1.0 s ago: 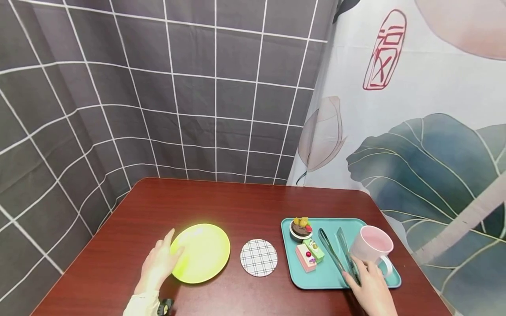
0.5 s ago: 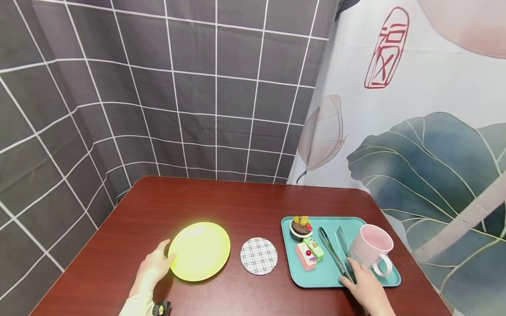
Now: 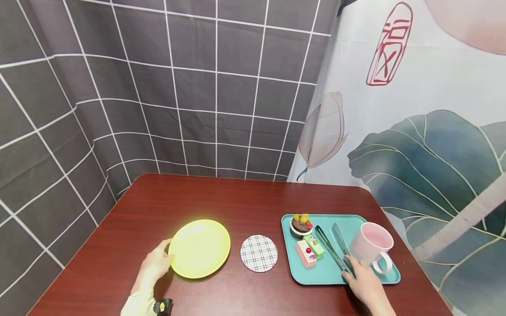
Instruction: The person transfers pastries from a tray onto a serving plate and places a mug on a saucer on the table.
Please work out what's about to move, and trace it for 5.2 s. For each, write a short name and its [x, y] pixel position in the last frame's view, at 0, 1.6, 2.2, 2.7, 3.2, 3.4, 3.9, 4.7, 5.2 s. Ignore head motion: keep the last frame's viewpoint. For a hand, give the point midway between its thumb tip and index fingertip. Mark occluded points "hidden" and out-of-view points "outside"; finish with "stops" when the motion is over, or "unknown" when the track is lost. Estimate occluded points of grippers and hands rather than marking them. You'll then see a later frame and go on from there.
metal tongs: [341, 258] [334, 282] [332, 279] [331, 276] [330, 273] [330, 272] [325, 265] [286, 256] [259, 250]
pink cake slice with cherry: [306, 253] [306, 253] [306, 253] [307, 249] [308, 246] [307, 242] [302, 235] [262, 228] [235, 227]
right hand: [349, 266] [351, 308] [350, 292] unknown

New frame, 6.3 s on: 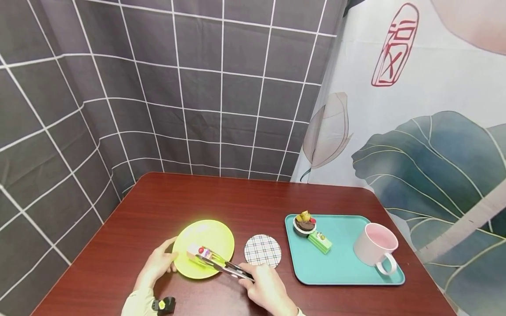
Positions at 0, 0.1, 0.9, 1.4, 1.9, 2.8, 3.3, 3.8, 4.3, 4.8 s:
metal tongs: [225, 266] [225, 266] [233, 267] [241, 265] [257, 260] [290, 258] [309, 258] [320, 258] [337, 262] [346, 265]
right hand: [240, 280] [241, 280] [246, 281] [255, 279] [271, 275] [303, 274] [322, 272] [333, 274] [350, 278] [360, 281]

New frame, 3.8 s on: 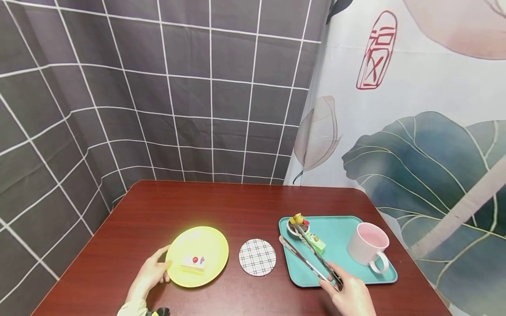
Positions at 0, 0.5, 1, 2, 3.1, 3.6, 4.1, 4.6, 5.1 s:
metal tongs: [314, 259] [330, 263] [340, 265] [337, 270] [320, 263] [304, 259] [277, 256] [264, 254] [242, 261]
green cake slice: [316, 243] [316, 243] [316, 243] [312, 245] [291, 233] [275, 231] [247, 234] [235, 235] [215, 246]
right hand: [327, 275] [343, 277] [353, 281] [353, 287] [335, 278] [317, 274] [290, 270] [277, 266] [258, 271]

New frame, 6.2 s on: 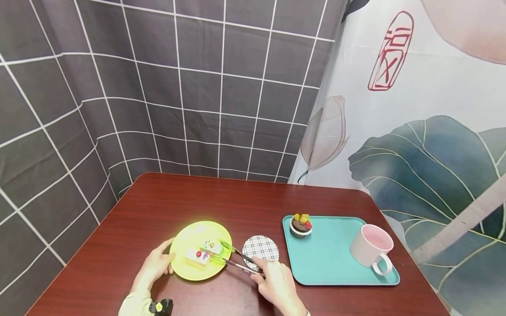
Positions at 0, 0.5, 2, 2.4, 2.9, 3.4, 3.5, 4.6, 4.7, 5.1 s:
metal tongs: [241, 261] [247, 260] [303, 246] [314, 249] [315, 251] [312, 250] [311, 250] [281, 247] [278, 247] [260, 250]
chocolate cupcake with fruit: [301, 226] [301, 226] [301, 226] [301, 226] [301, 226] [302, 225] [302, 225] [267, 221] [263, 221] [244, 226]
right hand: [254, 271] [259, 270] [316, 257] [323, 261] [325, 261] [319, 258] [319, 259] [289, 260] [285, 261] [269, 267]

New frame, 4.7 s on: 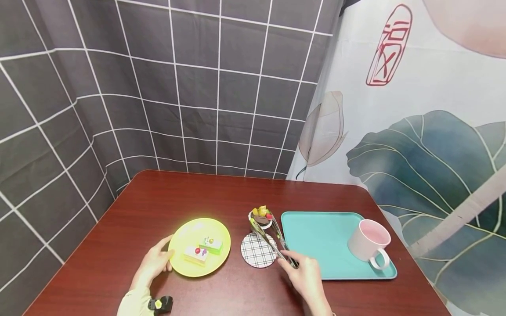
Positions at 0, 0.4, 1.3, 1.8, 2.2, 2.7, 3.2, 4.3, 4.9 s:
metal tongs: [277, 243] [258, 246] [239, 246] [230, 249] [231, 251] [236, 253] [250, 259] [295, 244] [310, 246]
chocolate cupcake with fruit: [261, 218] [243, 223] [222, 229] [214, 233] stops
right hand: [283, 257] [267, 263] [250, 268] [242, 269] [243, 266] [249, 266] [262, 272] [302, 259] [317, 262]

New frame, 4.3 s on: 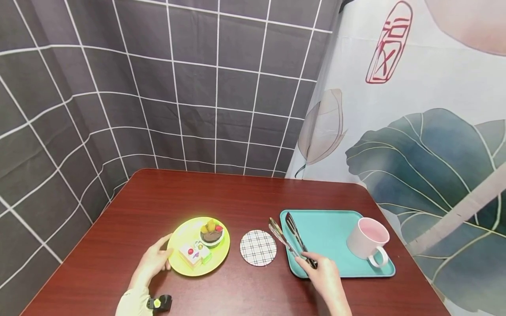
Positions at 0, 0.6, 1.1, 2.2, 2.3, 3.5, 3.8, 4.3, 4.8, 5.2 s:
metal tongs: [294, 242] [309, 244] [313, 248] [323, 263] stops
pink mug: [368, 239] [368, 239] [368, 239] [368, 239] [368, 239] [367, 239] [366, 240] [366, 237] [346, 229] [322, 228]
right hand: [301, 257] [316, 260] [321, 262] [355, 249] [364, 249] [381, 259] [379, 260] [381, 259] [362, 251] [340, 249]

